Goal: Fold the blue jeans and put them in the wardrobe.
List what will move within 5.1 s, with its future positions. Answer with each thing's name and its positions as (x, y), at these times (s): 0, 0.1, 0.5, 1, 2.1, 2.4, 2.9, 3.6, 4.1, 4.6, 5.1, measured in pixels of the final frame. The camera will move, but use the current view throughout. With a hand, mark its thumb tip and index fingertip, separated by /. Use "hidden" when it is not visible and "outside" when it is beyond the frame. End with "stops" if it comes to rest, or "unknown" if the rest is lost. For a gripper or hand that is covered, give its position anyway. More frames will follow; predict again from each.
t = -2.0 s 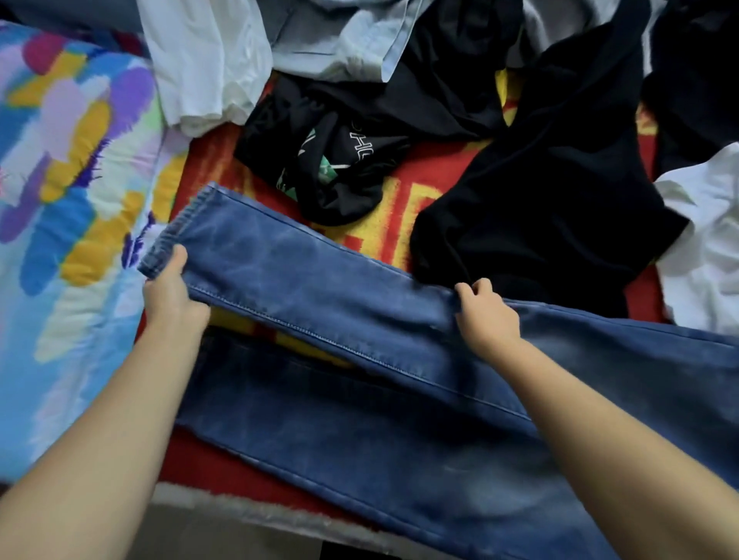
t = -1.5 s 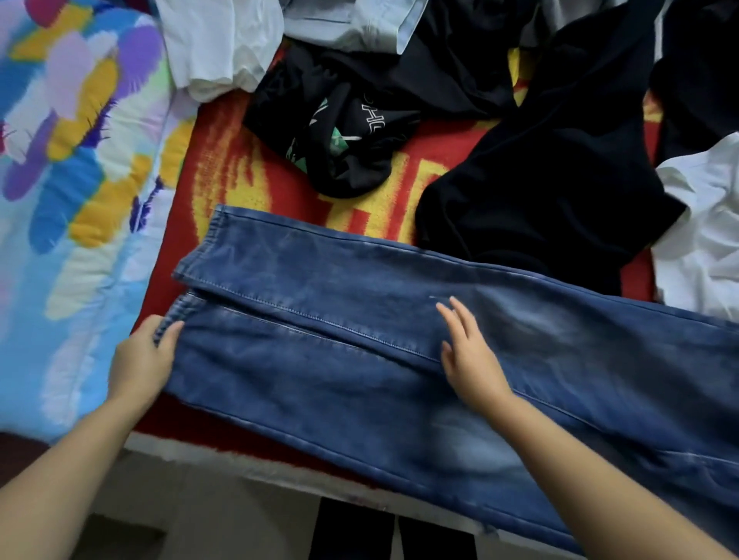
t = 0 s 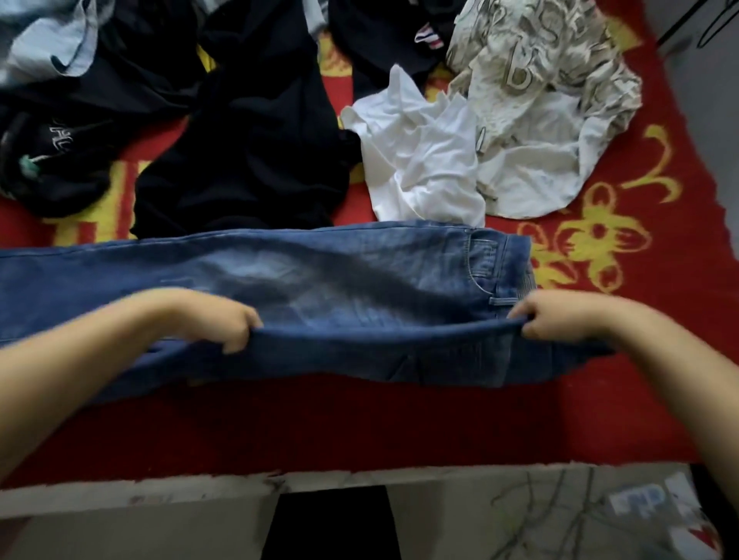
blue jeans: (277, 306) (294, 299) (305, 271) (262, 270) (100, 281) (139, 281) (133, 292) (89, 285) (225, 294) (232, 297) (284, 278)
left hand: (242, 341)/(261, 331) (246, 270)/(260, 266) (285, 244)/(270, 202) (106, 353)/(105, 332) outside outside outside (9, 315)/(19, 283) (104, 328)/(110, 293) (42, 310)/(32, 290) (191, 288)/(180, 243)

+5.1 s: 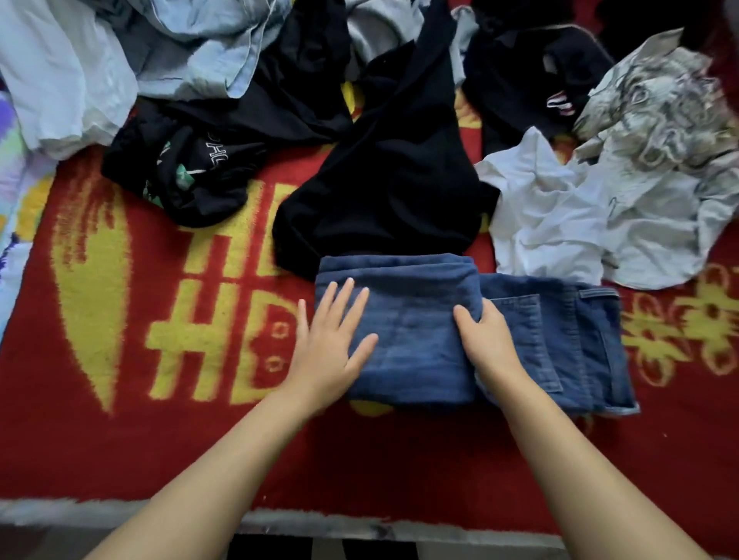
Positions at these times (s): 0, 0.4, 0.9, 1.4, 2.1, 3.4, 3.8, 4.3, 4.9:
blue jeans: (462, 335) (478, 340) (577, 334) (559, 351) (520, 375) (462, 403) (466, 388) (489, 382) (252, 435)
left hand: (376, 334)/(363, 286) (376, 337)/(349, 297) (568, 385)/(609, 339) (553, 337)/(557, 299) (478, 370)/(462, 365) (471, 347)/(472, 312) (390, 471)/(429, 425) (444, 412)/(469, 390) (183, 517)/(197, 423)
right hand: (456, 307)/(452, 306) (427, 338)/(442, 302) (565, 310)/(582, 274) (600, 330)/(627, 305) (595, 382)/(620, 382) (561, 403)/(577, 381) (460, 510)/(454, 443) (494, 450)/(498, 403) (308, 480)/(250, 415)

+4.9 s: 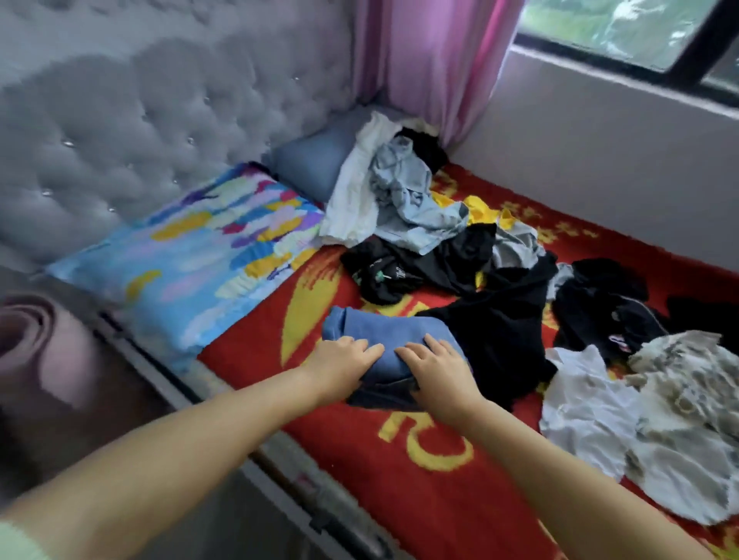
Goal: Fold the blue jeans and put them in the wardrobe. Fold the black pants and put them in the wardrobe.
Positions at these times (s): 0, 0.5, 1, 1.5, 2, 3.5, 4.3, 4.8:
blue jeans: (390, 356) outside outside outside outside outside outside hidden
left hand: (358, 368)/(376, 340) outside outside outside outside outside outside outside
right hand: (406, 379)/(396, 345) outside outside outside outside outside outside outside

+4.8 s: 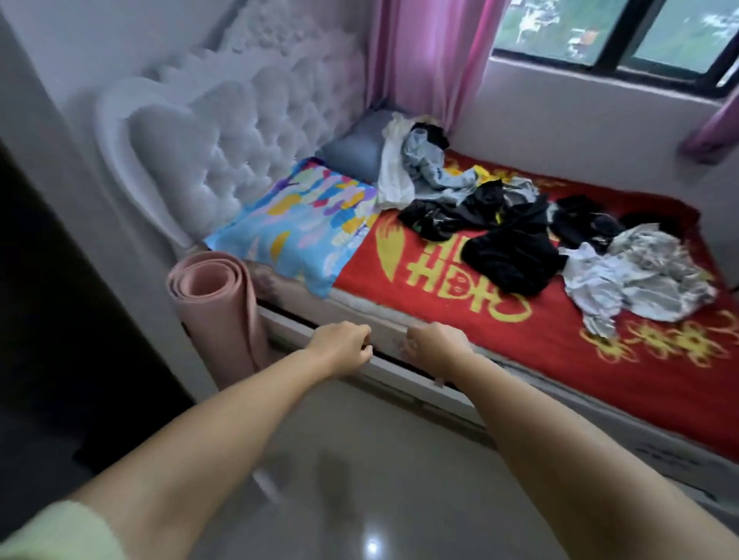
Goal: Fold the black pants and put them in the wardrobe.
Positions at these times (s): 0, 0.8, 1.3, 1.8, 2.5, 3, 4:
black long-sleeved garment: (514, 252) (514, 252) (514, 252) (514, 252) (525, 237) (546, 205) (551, 192)
left hand: (371, 342)/(365, 336) (505, 245)/(499, 246) (514, 247)/(509, 250) (487, 265)/(504, 258) (518, 197)/(513, 201) (536, 115)/(534, 119) (542, 118)/(537, 121)
right hand: (407, 339)/(412, 340) (552, 266)/(555, 274) (567, 265)/(570, 273) (526, 295)/(524, 277) (565, 213)/(561, 215) (623, 109)/(620, 117) (642, 129)/(637, 137)

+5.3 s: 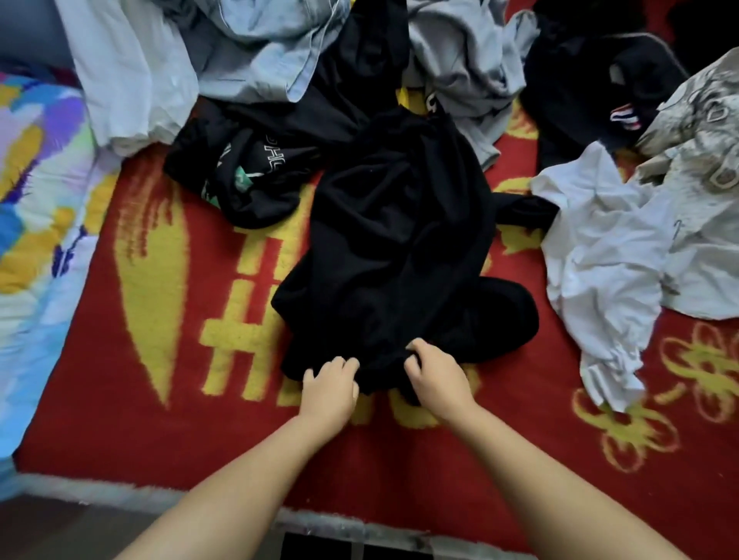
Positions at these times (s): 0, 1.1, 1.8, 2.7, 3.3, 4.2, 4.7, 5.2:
black long-sleeved garment: (398, 260) (563, 64) outside outside outside outside (348, 277) (337, 274)

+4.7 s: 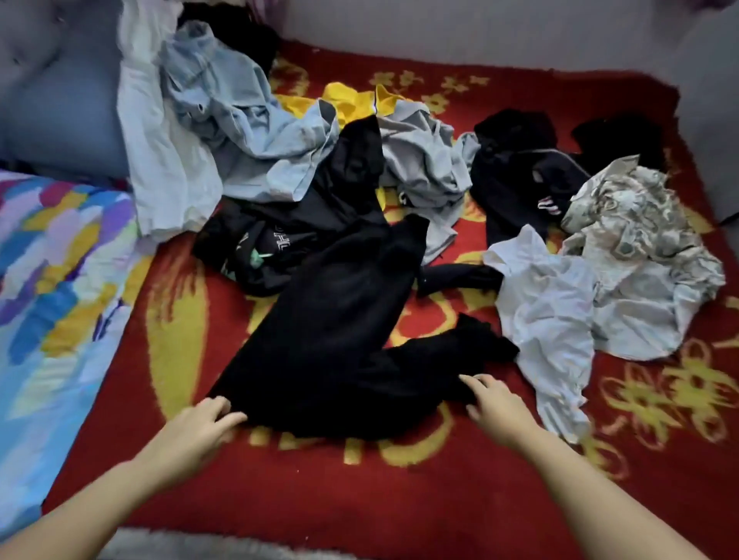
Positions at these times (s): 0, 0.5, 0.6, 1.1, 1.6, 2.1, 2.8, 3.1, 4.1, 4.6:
black long-sleeved garment: (341, 341) (337, 339) (338, 341) (345, 339) (342, 340) (336, 342) (347, 339) (349, 335) (341, 337) (323, 323)
left hand: (218, 438)/(237, 425) (382, 436)/(386, 383) (375, 442)/(381, 387) (363, 415)/(379, 381) (417, 376)/(412, 349) (405, 435)/(419, 413) (449, 376)/(453, 363) (441, 399)/(447, 382) (376, 411)/(388, 398) (276, 358)/(270, 343)
right hand: (466, 406)/(460, 372) (466, 362)/(463, 362) (469, 365)/(478, 366) (524, 378)/(521, 375) (421, 320)/(454, 298) (491, 382)/(487, 365) (488, 363)/(475, 370) (463, 342)/(462, 338) (514, 326)/(523, 324) (329, 351)/(336, 316)

